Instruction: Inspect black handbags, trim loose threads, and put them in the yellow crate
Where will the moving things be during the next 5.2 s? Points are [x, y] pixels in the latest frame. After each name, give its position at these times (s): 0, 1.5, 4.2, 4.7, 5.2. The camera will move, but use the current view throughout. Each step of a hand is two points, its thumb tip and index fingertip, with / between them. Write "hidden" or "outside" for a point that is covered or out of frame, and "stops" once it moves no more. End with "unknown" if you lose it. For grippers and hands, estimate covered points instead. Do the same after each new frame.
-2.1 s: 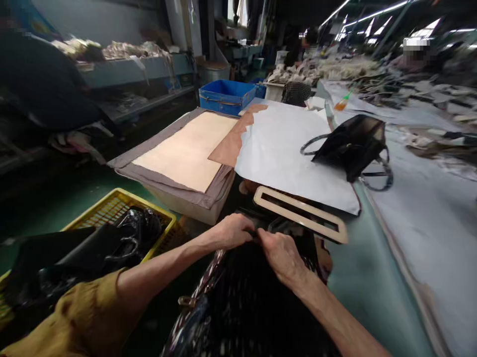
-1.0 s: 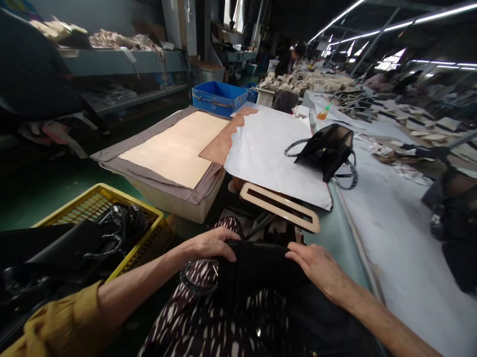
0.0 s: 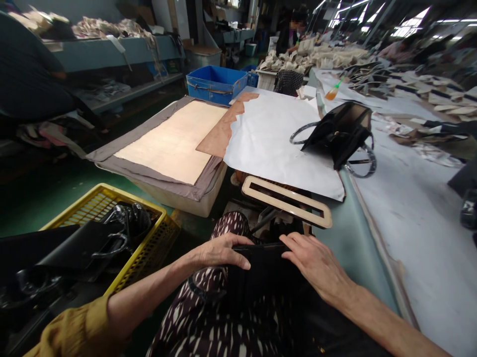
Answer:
black handbag with wrapped handles: [259, 276] [262, 275] [261, 251] [226, 279] [225, 275]
left hand: [248, 269]/[258, 256] [252, 252]/[255, 248] [223, 254]/[215, 257] [219, 249]/[212, 256] [218, 244]/[208, 251]
right hand: [286, 249]/[281, 243] [265, 245]/[263, 252] [223, 242]/[219, 238] [247, 237]/[242, 219] [241, 232]/[233, 227]

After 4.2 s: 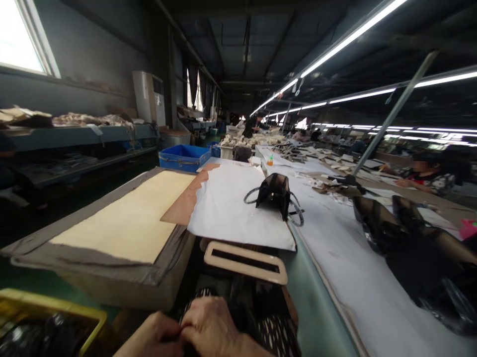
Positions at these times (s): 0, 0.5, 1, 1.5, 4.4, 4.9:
black handbag with wrapped handles: [224, 332] outside outside outside outside outside
left hand: [179, 350]/outside [175, 342]/outside [174, 335]/[161, 353] [176, 330]/[170, 342] [201, 327]/[189, 342] [201, 328]/[190, 345]
right hand: [182, 333]/[178, 329] [208, 316]/[203, 293] [202, 311]/[194, 307] [199, 308]/[197, 313] unknown

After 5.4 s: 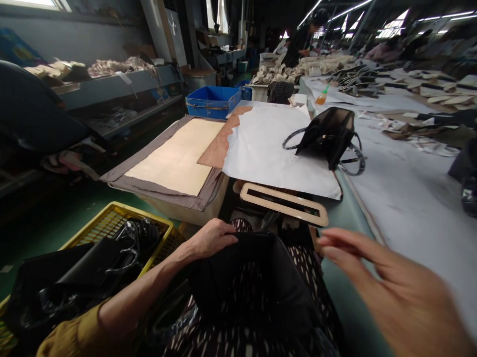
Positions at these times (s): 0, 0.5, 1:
black handbag with wrapped handles: [244, 283] [236, 274] [231, 275]
left hand: [236, 238]/[229, 248] [234, 235]/[226, 243] [223, 238]/[221, 244]
right hand: [329, 259]/[324, 239] [259, 229]/[254, 229] [249, 229]/[247, 234]

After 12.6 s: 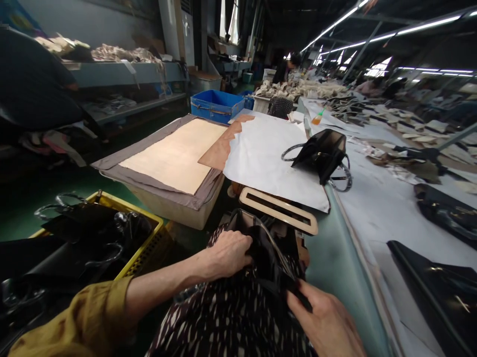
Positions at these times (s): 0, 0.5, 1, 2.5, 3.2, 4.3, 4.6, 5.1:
black handbag with wrapped handles: [267, 260] [252, 264] [264, 268] [271, 279] [264, 279] [254, 283] stops
left hand: [248, 257]/[247, 252] [228, 210]/[233, 212] [252, 244]/[255, 238] [266, 246]/[256, 244] [257, 252]/[247, 251] [257, 255]/[248, 255] [254, 254]/[247, 255] [255, 250]/[246, 253]
right hand: [290, 291]/[285, 299] [291, 295]/[286, 307] [297, 302]/[292, 312] [304, 288]/[300, 299] [306, 270]/[301, 266] [280, 269]/[274, 273] [279, 268]/[273, 270] [280, 265]/[276, 266]

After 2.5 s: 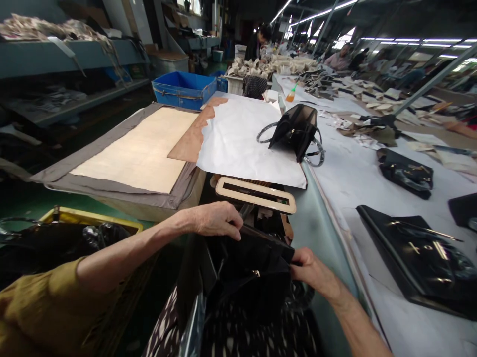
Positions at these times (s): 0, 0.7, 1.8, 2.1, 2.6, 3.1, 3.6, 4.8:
black handbag with wrapped handles: [250, 273] [243, 273] [234, 279] [233, 278] [234, 277] [235, 275] [238, 273] [240, 271]
left hand: [241, 240]/[231, 240] [234, 246]/[224, 247] [234, 250]/[226, 251] [233, 248]/[225, 251] [233, 244]/[225, 249] [231, 241]/[229, 247] [231, 240]/[230, 246] [230, 243]/[234, 247]
right hand: [283, 273]/[280, 283] [284, 255]/[280, 251] [260, 257]/[254, 263] [259, 256]/[253, 260] [261, 253]/[256, 255] [260, 247]/[257, 253] [258, 245]/[253, 244] [261, 243]/[258, 247]

